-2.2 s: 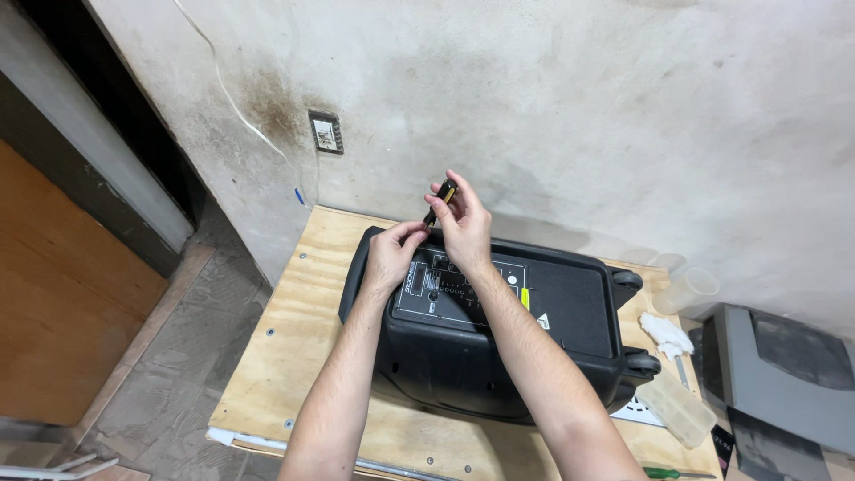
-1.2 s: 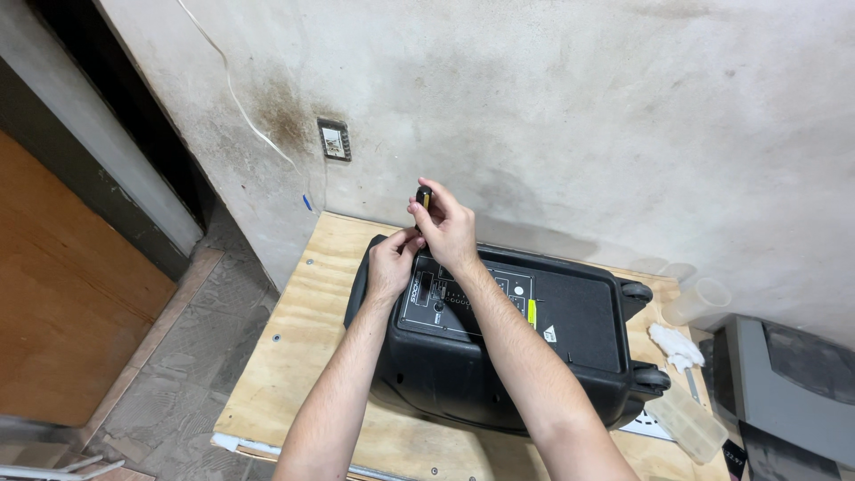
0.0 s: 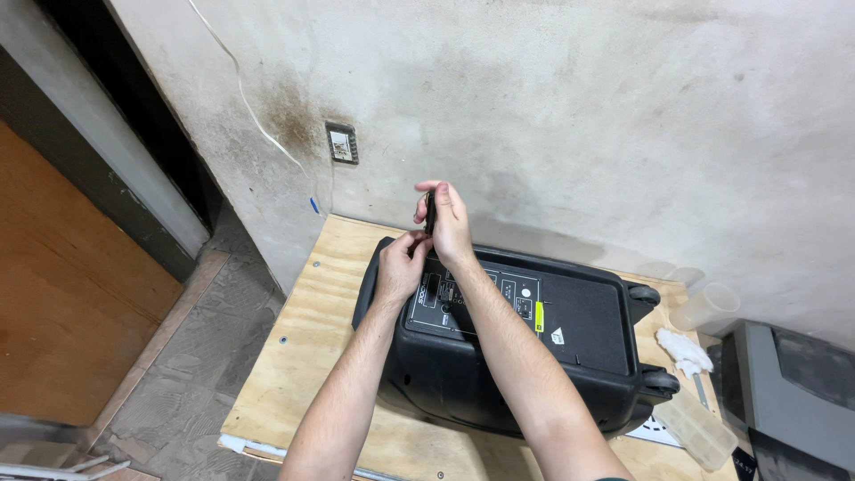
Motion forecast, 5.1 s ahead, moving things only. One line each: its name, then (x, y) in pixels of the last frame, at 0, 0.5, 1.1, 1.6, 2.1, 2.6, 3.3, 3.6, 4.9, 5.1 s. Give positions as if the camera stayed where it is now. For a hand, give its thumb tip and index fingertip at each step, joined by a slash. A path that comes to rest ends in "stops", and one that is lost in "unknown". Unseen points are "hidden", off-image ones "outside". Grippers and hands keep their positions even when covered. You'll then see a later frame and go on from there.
right hand: (443, 182)/(415, 189) (429, 189)/(427, 169) (424, 193)/(423, 178) (431, 190)/(427, 176) (428, 195)/(424, 177) (422, 195)/(427, 177) (426, 197)/(427, 177) (423, 199)/(428, 184) (436, 196)/(423, 180) (429, 197)/(428, 183)

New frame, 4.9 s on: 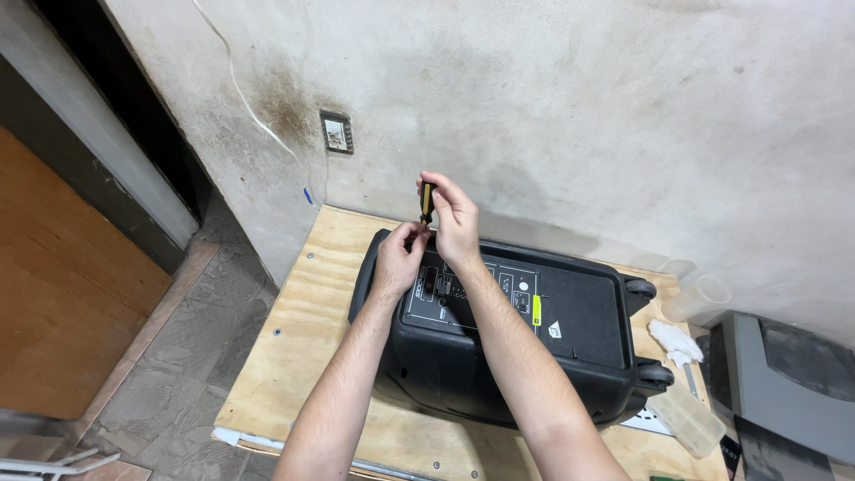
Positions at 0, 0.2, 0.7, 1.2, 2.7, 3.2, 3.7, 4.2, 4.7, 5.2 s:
black and yellow screwdriver: (426, 204) (433, 204) (431, 199) (427, 197) (433, 202) (429, 201) (428, 205) (432, 202) (437, 202) (444, 202)
right hand: (436, 188)/(423, 172) (429, 190)/(428, 175) (428, 188)/(428, 164) (427, 190)/(426, 170) (427, 192)/(436, 171) (430, 195)/(433, 171) (436, 197)/(428, 174) (429, 198)/(433, 172) (420, 201)/(437, 176) (427, 198)/(448, 170)

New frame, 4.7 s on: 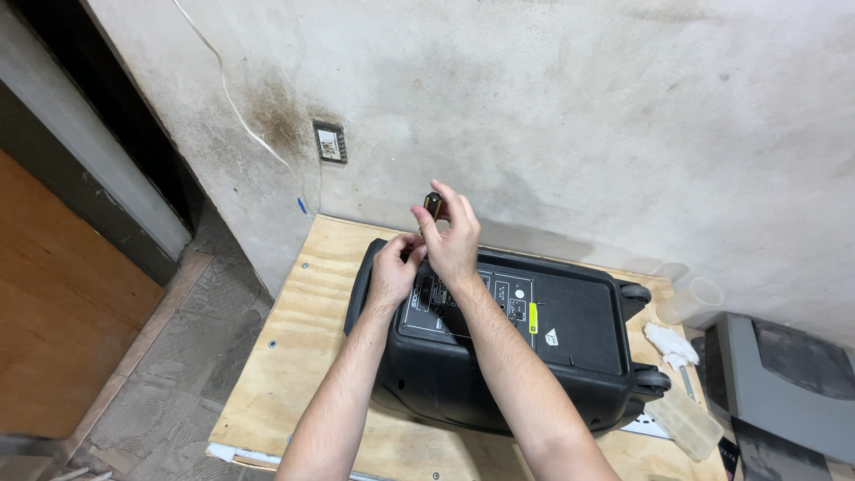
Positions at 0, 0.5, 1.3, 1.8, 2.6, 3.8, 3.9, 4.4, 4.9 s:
black and yellow screwdriver: (432, 210) (439, 210) (423, 204) (454, 203) (426, 232) (420, 259) (418, 259) (420, 267) (424, 271)
left hand: (424, 249)/(425, 243) (426, 247)/(425, 242) (420, 246)/(418, 239) (427, 259)/(419, 245) (423, 280)/(429, 267) (417, 301)/(421, 295) stops
right hand: (415, 209)/(431, 183) (422, 206)/(443, 177) (411, 211)/(422, 194) (435, 198)/(434, 195) (422, 214)/(417, 216) (402, 236)/(401, 240) (404, 234)/(401, 246) (415, 232)/(408, 254) (435, 238)/(422, 241)

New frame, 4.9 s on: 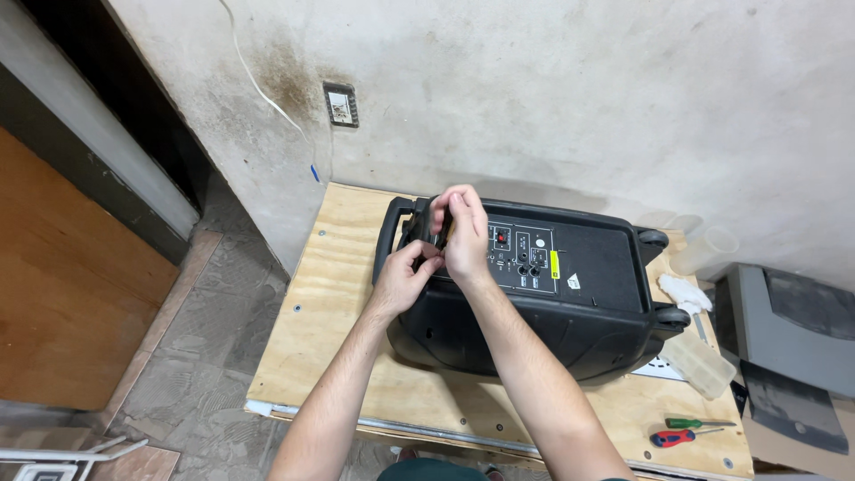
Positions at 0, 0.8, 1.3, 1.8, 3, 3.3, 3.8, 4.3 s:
black and yellow screwdriver: (445, 223) (433, 229) (431, 212) (441, 222) stops
right hand: (456, 188)/(443, 193) (437, 224)/(437, 220) (429, 221)/(427, 194) (436, 225)/(430, 198) (436, 227)/(434, 211) (447, 230)/(436, 221) stops

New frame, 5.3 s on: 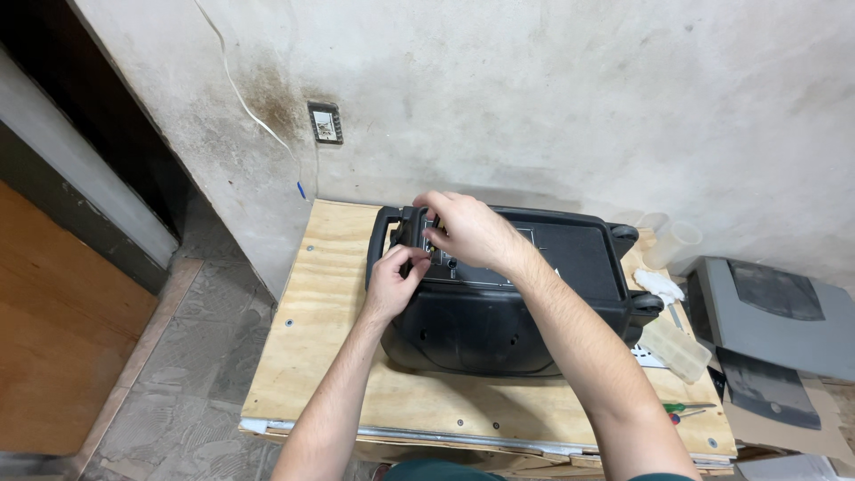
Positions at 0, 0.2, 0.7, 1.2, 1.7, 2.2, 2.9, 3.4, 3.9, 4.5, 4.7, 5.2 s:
black and yellow screwdriver: (433, 228) (455, 221) (491, 226) (498, 226) (487, 230) (481, 230) (467, 232) (471, 236) (470, 229) (474, 230) stops
left hand: (427, 261)/(429, 254) (423, 272)/(425, 257) (427, 270)/(418, 270) (466, 256)/(459, 251) (479, 259)/(482, 256) (476, 260)/(478, 259) (473, 263)/(464, 263) (472, 263)/(465, 254) (467, 250)/(475, 230) (473, 255)/(474, 233) (468, 251)/(474, 242) (482, 254)/(471, 235)
right hand: (427, 233)/(422, 212) (444, 223)/(438, 200) (482, 219)/(477, 197) (490, 219)/(484, 197) (477, 223)/(473, 205) (473, 226)/(468, 207) (458, 203)/(452, 206) (477, 213)/(468, 211) (476, 215)/(471, 202) (476, 217)/(474, 202) (478, 219)/(468, 208) (473, 219)/(476, 195)

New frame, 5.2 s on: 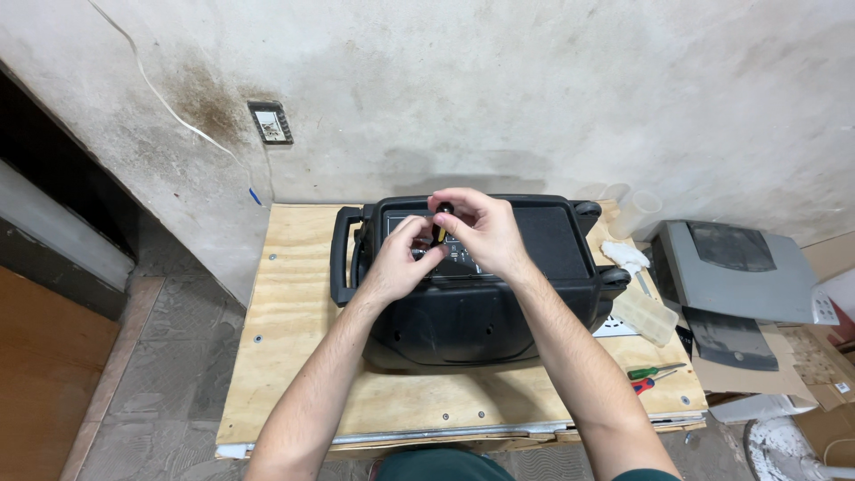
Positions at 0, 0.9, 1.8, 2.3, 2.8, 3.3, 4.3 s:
left hand: (449, 250)/(436, 231) (442, 246)/(447, 232) (448, 244)/(431, 230) (435, 245)/(432, 200) (433, 238)/(442, 217) (445, 245)/(431, 232) (435, 244)/(433, 231)
right hand: (435, 216)/(435, 191) (441, 223)/(428, 207) (426, 216)/(426, 197) (439, 217)/(434, 188) (457, 215)/(428, 193) (427, 226)/(433, 202) (429, 233)/(434, 194)

